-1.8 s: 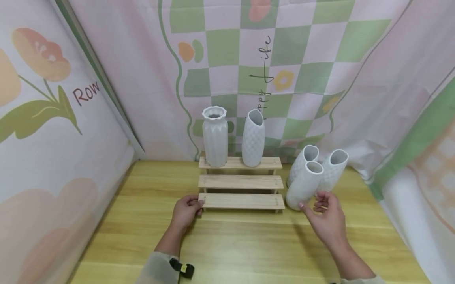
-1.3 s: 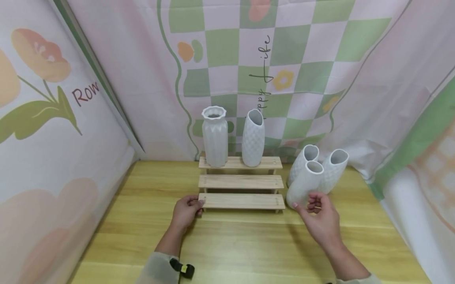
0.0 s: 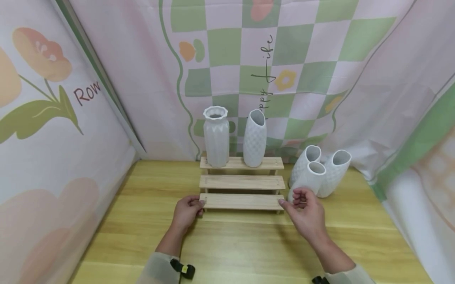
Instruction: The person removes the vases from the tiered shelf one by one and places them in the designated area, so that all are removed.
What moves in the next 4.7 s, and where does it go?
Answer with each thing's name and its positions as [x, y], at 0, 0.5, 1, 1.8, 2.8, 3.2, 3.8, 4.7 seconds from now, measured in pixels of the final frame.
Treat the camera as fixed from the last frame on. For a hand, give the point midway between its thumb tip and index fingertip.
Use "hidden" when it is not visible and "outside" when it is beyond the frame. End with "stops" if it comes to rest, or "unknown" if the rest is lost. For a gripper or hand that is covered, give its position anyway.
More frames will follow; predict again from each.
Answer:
right hand: [297, 197] [291, 194] [286, 187] [279, 177] [272, 167] [270, 162] [267, 156] [265, 150]

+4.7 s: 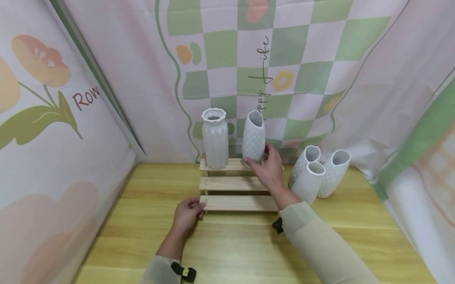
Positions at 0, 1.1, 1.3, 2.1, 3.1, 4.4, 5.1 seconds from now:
white diamond-textured vase with slanted mouth: [254, 140] [254, 140] [254, 141] [255, 146] [254, 157] [263, 169] [270, 177]
right hand: [264, 151] [263, 150] [263, 151] [264, 157] [261, 168] [271, 179] [277, 188]

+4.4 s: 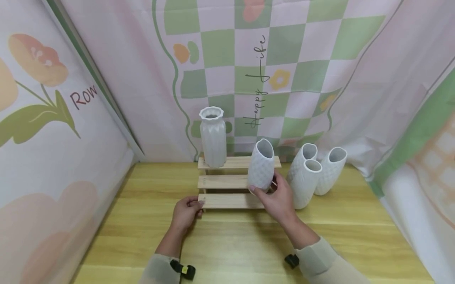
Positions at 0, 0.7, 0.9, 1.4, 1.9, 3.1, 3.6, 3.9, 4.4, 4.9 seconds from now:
white diamond-textured vase with slanted mouth: [261, 167] [268, 175] [270, 177] [277, 183] [284, 188] [306, 196] [316, 196] [322, 197] [329, 197] [330, 195]
right hand: [269, 177] [275, 186] [276, 188] [283, 195] [290, 201] [311, 208] [321, 208] [327, 208] [336, 208] [339, 205]

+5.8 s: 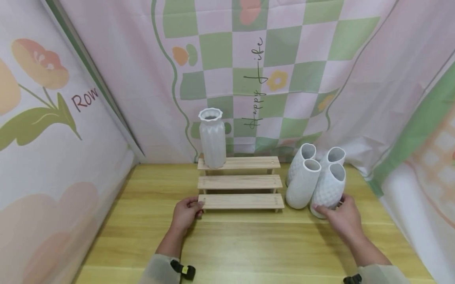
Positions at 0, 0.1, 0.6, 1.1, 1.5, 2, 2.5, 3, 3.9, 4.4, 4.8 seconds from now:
right hand: [338, 199] [337, 198] [335, 199] [336, 199] [338, 202] [339, 204] [334, 205] [325, 206] [301, 206] [284, 202] [276, 195]

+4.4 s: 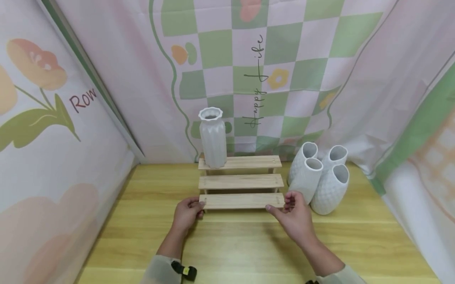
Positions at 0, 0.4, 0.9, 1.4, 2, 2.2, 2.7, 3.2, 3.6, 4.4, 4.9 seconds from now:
right hand: [286, 201] [277, 194] [269, 191] [265, 188] [259, 183] [256, 182] [252, 179] [247, 174] [243, 170] [235, 161] [232, 152]

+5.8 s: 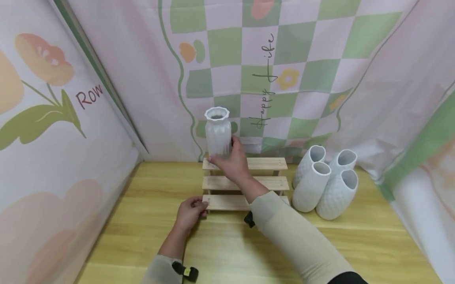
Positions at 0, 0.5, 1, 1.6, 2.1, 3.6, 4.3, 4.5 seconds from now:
white ribbed vase with scalloped rim: [219, 138] [219, 138] [219, 139] [223, 144] [227, 150] [247, 172] [255, 178] [258, 181]
right hand: [229, 145] [229, 143] [229, 144] [233, 149] [238, 157] [256, 179] [264, 187] [266, 190]

